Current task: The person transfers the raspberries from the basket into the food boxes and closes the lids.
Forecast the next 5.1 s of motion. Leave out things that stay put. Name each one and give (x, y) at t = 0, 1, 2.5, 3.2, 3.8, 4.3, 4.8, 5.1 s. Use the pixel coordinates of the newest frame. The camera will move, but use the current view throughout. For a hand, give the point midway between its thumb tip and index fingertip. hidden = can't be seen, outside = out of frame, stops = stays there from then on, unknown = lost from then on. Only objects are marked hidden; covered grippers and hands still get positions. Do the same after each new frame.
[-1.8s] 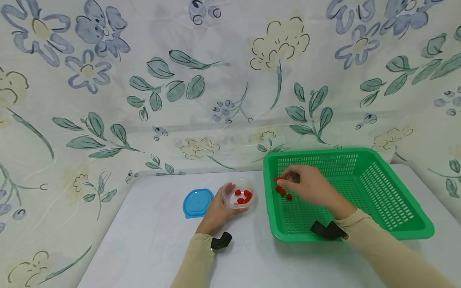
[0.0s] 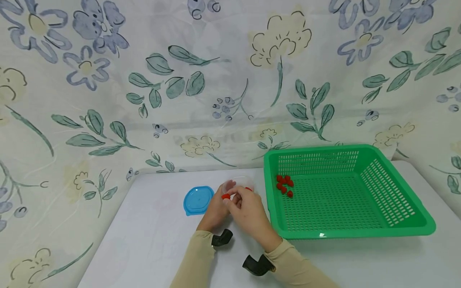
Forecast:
red raspberry: (226, 197) (237, 191) hidden hidden hidden hidden hidden hidden
right hand: (215, 196) (226, 190) (217, 193) (233, 175) (261, 159) (268, 159) (274, 164) (277, 171)

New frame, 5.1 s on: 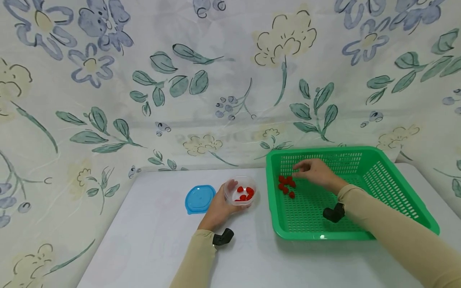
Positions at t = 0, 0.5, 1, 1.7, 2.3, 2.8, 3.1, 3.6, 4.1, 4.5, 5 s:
red raspberry: (292, 185) (292, 185) (292, 183) (292, 179) (291, 170) (287, 170) (284, 173) (263, 186) (243, 194) (230, 197) (238, 192)
right hand: (280, 172) (279, 181) (279, 185) (280, 178) (278, 171) (274, 171) (270, 174) (251, 188) (231, 195) (220, 198) (227, 192)

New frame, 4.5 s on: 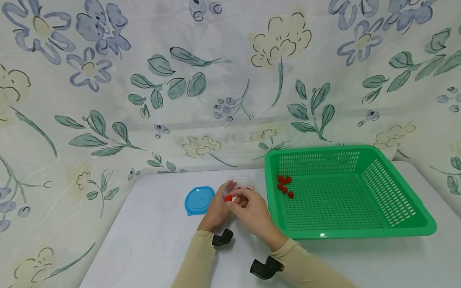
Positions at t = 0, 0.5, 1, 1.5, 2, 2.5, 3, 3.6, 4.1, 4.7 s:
red raspberry: (228, 198) (236, 193) (241, 195) (241, 198) hidden hidden hidden hidden hidden hidden
right hand: (218, 199) (226, 193) (230, 194) (225, 197) (219, 192) (233, 174) (260, 160) (275, 156) (278, 163) (276, 176)

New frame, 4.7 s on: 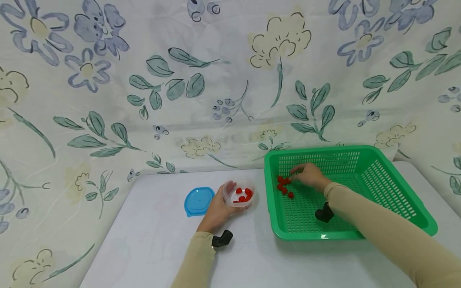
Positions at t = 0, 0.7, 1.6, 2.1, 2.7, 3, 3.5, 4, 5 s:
red raspberry: (289, 181) (288, 180) (286, 173) (283, 169) (280, 167) (278, 169) (268, 182) (252, 194) (232, 196)
right hand: (276, 176) (275, 182) (273, 175) (270, 170) (268, 169) (266, 171) (256, 185) (240, 194) (222, 197)

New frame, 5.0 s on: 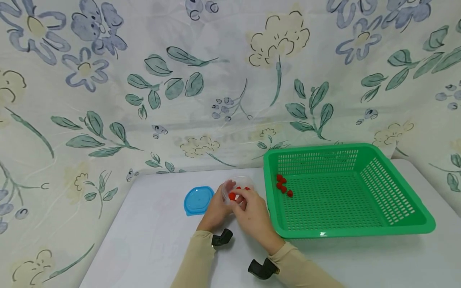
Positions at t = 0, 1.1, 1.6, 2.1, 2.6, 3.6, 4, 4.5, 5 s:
red raspberry: (232, 196) (241, 195) (242, 198) hidden hidden hidden hidden hidden hidden
right hand: (222, 196) (228, 194) (228, 195) (220, 199) (215, 197) (250, 166) (262, 156) (268, 153) (271, 161)

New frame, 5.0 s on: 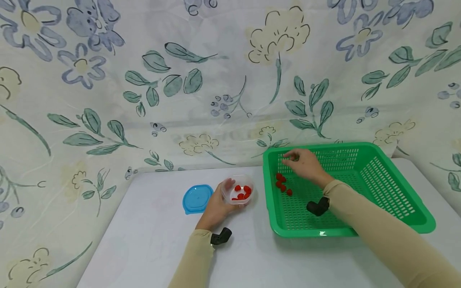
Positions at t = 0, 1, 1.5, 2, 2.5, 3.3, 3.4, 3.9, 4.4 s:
red raspberry: (283, 180) (282, 178) (281, 176) (281, 169) (278, 167) (274, 173) (272, 175) (259, 182) (246, 184)
right hand: (271, 160) (270, 179) (271, 177) (270, 170) (267, 166) (261, 175) (259, 178) (247, 183) (234, 185)

